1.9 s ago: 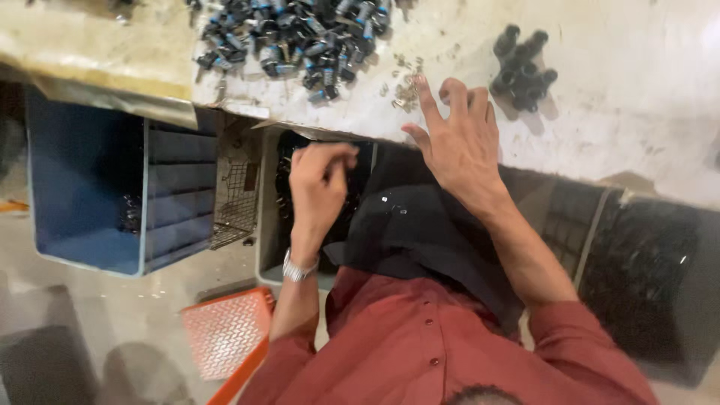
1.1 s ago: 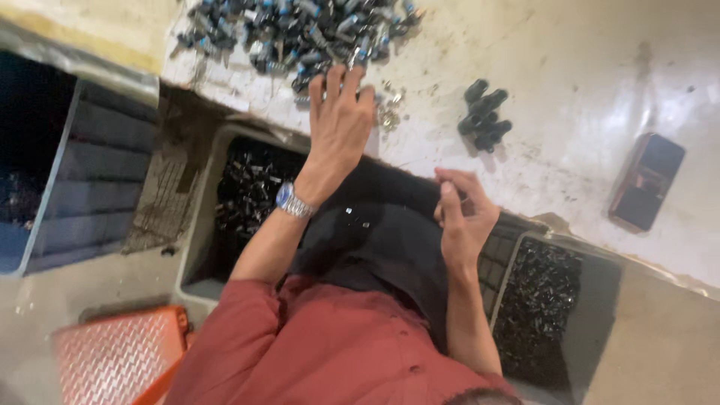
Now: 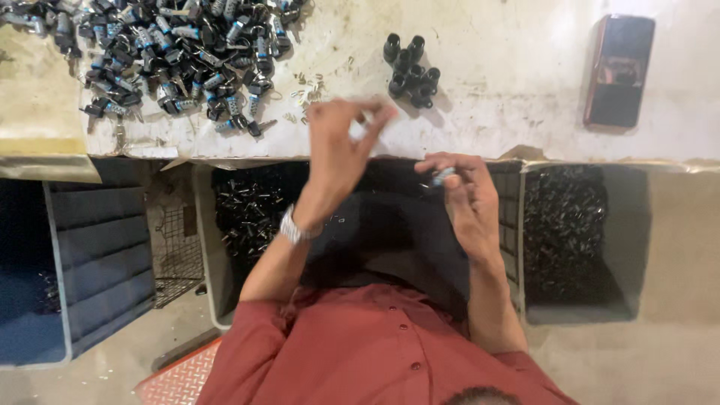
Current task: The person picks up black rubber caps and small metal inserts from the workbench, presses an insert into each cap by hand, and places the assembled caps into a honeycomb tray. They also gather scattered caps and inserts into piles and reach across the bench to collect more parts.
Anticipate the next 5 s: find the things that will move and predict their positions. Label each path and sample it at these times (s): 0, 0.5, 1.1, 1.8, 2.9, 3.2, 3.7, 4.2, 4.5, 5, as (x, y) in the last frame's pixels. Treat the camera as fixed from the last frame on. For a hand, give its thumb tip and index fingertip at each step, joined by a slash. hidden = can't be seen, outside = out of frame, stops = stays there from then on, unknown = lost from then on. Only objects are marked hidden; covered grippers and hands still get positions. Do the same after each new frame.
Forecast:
black lock housing: (397, 85) (411, 175) (305, 209) hidden hidden hidden hidden hidden hidden hidden
black lock housing: (391, 48) (391, 48) (391, 48) (391, 48) (391, 48) (391, 48) (391, 48) (376, 133) (371, 180) (234, 217)
blue-banded lock cylinder with key: (441, 177) (425, 169) (317, 211) hidden hidden hidden hidden hidden hidden hidden
blue-banded lock cylinder with key: hidden hidden hidden (257, 129) (373, 178) (390, 175) (419, 172) (418, 164) (385, 185) (240, 219)
left hand: (403, 143)/(393, 117) (410, 183)/(398, 167) (304, 204)/(312, 174) (263, 142)/(251, 130) (364, 179)/(372, 176) (380, 178)/(383, 174) (375, 97)/(380, 75) (387, 145)/(367, 139) (364, 190)/(372, 184) (235, 208)/(242, 198)
right hand: (455, 182)/(449, 172) (438, 184)/(435, 175) (347, 213)/(349, 190) (371, 170)/(371, 163) (390, 176)/(394, 172) (398, 177)/(403, 173) (430, 176)/(428, 165) (425, 173)/(420, 158) (395, 191)/(393, 179) (314, 181)/(312, 151)

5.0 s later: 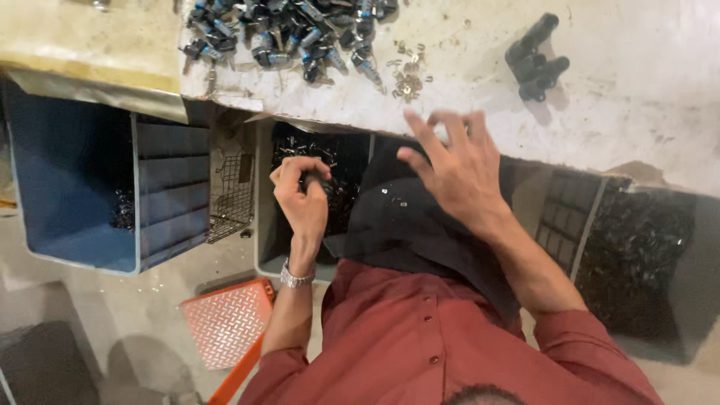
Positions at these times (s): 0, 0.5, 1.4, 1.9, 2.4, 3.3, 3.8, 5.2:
black lock housing: (519, 54) (519, 54) (519, 54) (519, 54) (489, 70) (316, 174) hidden hidden
blue-banded lock cylinder with key: (367, 66) (386, 64) (470, 163) (489, 159) (550, 160) (323, 176) hidden hidden
left hand: (312, 171)/(322, 163) (364, 86)/(395, 68) (459, 170)/(461, 156) (489, 178)/(497, 158) (507, 82)/(494, 63) (329, 169)/(340, 153) (360, 8)/outside (484, 178)/(492, 175)
right hand: (402, 160)/(408, 128) (479, 126)/(479, 120) (481, 166)/(490, 165) (509, 161)/(494, 154) (555, 175)/(561, 145) (408, 143)/(426, 114) (469, 159)/(469, 154) (504, 172)/(514, 172)

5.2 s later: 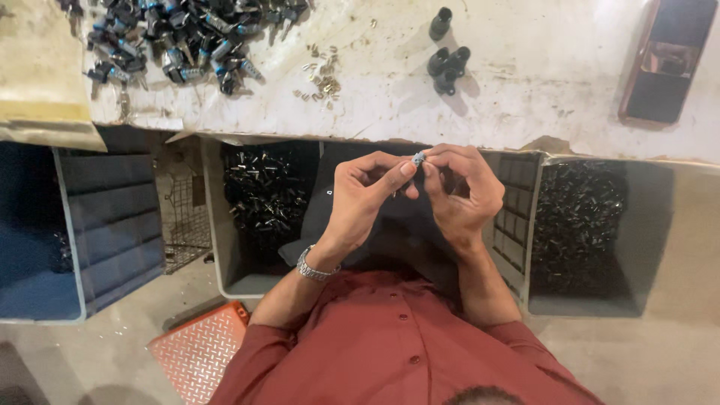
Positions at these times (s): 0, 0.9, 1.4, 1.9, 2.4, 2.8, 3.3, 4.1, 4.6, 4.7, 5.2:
black lock housing: (440, 24) (395, 39) (380, 94) stops
blue-banded lock cylinder with key: (419, 159) (488, 153) (454, 143) (339, 160) (306, 154) (336, 161) (341, 160) (379, 163) (371, 177) (371, 177) (391, 187)
left hand: (408, 167)/(417, 163) (416, 45)/(397, 18) (402, 103)/(383, 63) (327, 163)/(348, 160) (305, 167)/(303, 144) (336, 174)/(334, 149) (342, 173)/(340, 151) (381, 182)/(378, 155) (375, 193)/(364, 167) (373, 191)/(360, 171) (388, 200)/(377, 179)
right hand: (426, 160)/(434, 158) (497, 173)/(492, 139) (452, 159)/(464, 153) (407, 176)/(415, 168) (401, 173)/(410, 171) (386, 168)/(394, 156) (399, 171)/(410, 169) (403, 186)/(408, 180) (414, 180)/(424, 165) (410, 179)/(414, 172) (405, 182)/(410, 179)

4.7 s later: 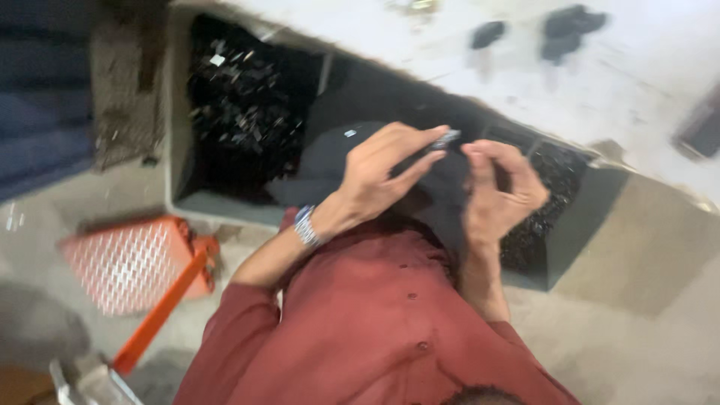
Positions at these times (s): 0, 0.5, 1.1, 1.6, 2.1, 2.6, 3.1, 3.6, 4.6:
black lock housing: (487, 35) (487, 35) (487, 35) (487, 35) (487, 35) (487, 35) (487, 35) (473, 124) hidden
blue-banded lock cylinder with key: (444, 139) (456, 155) (464, 153) (454, 134) (467, 132) (475, 146) (493, 153) (506, 135) hidden
left hand: (437, 155)/(438, 129) (449, 169)/(455, 145) (450, 172)/(460, 153) (447, 146)/(457, 118) (459, 148)/(469, 124) (455, 160)/(472, 146) (468, 179)/(491, 126) (459, 133)/(497, 106) (304, 31)/outside
right hand: (475, 151)/(484, 144) (469, 153)/(476, 151) (470, 155)/(484, 154) (500, 135)/(511, 112) (488, 139)/(493, 124) (474, 153)/(483, 153) (502, 157)/(495, 147) (514, 157)/(511, 129) (394, 83)/(424, 22)

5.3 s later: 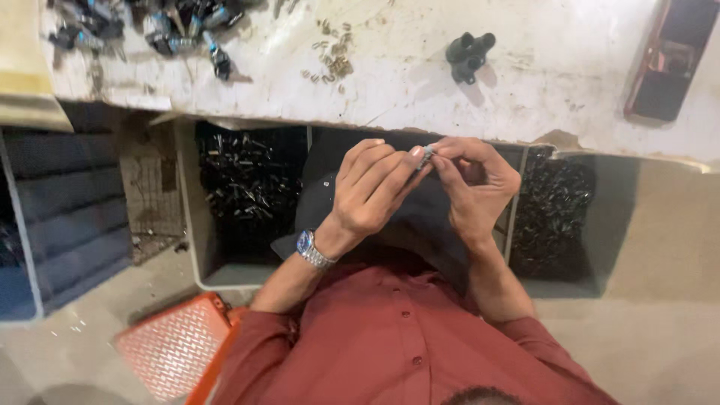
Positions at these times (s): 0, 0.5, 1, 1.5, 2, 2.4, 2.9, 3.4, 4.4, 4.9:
black lock housing: (459, 49) (459, 49) (453, 47) (416, 157) (254, 170) hidden hidden hidden hidden hidden
black lock housing: (464, 71) (464, 71) (464, 71) (464, 71) (464, 71) (464, 71) (464, 71) (464, 71) (403, 181) (376, 170)
blue-banded lock cylinder with key: (426, 154) (442, 163) (507, 145) (430, 164) (268, 176) hidden hidden hidden hidden hidden
blue-banded lock cylinder with key: (218, 60) (218, 60) (218, 60) (218, 60) (218, 60) (231, 62) (409, 162) (438, 189) (422, 182) (391, 176)
left hand: (422, 158)/(414, 146) (432, 169)/(436, 156) (457, 56)/(456, 29) (413, 167)/(432, 141) (259, 160)/(265, 136) (238, 60)/(220, 38) (393, 170)/(404, 161) (412, 198)/(418, 177) (406, 174)/(430, 136) (370, 164)/(371, 130)
right hand: (440, 155)/(447, 146) (444, 172)/(441, 138) (515, 143)/(503, 127) (442, 174)/(448, 160) (348, 149)/(350, 104) (382, 146)/(386, 138) (420, 154)/(434, 149) (444, 194)/(445, 179) (435, 176)/(457, 179) (400, 169)/(422, 189)

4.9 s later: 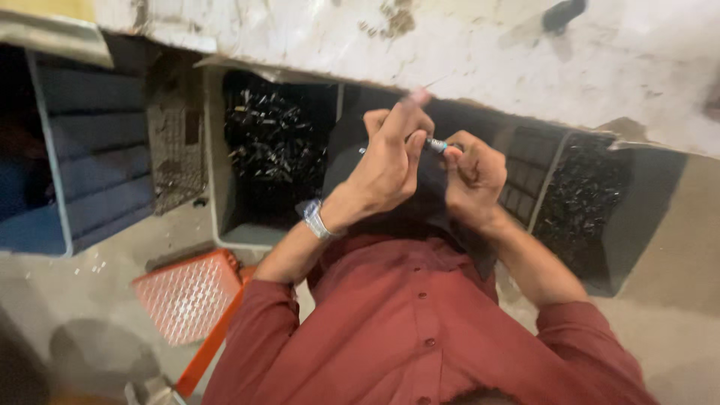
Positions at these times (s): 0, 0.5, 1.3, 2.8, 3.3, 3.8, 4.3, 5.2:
black lock housing: (564, 15) (564, 15) (564, 15) (565, 32) (476, 143) (310, 109) hidden hidden
blue-banded lock cylinder with key: (439, 146) (426, 156) hidden hidden hidden hidden hidden hidden
blue-banded lock cylinder with key: hidden hidden outside (589, 129) (485, 149) hidden hidden hidden
left hand: (417, 132)/(427, 94) (416, 137)/(411, 93) outside (569, 47)/(589, 8) (458, 155)/(507, 122) (323, 94)/(338, 77) outside (455, 126)/(470, 112)
right hand: (447, 141)/(468, 165) (436, 148)/(431, 140) (470, 54)/(470, 35) (590, 147)/(589, 124) (485, 162)/(490, 150) (429, 106)/(446, 47) (524, 118)/(525, 111) (477, 116)/(495, 105)

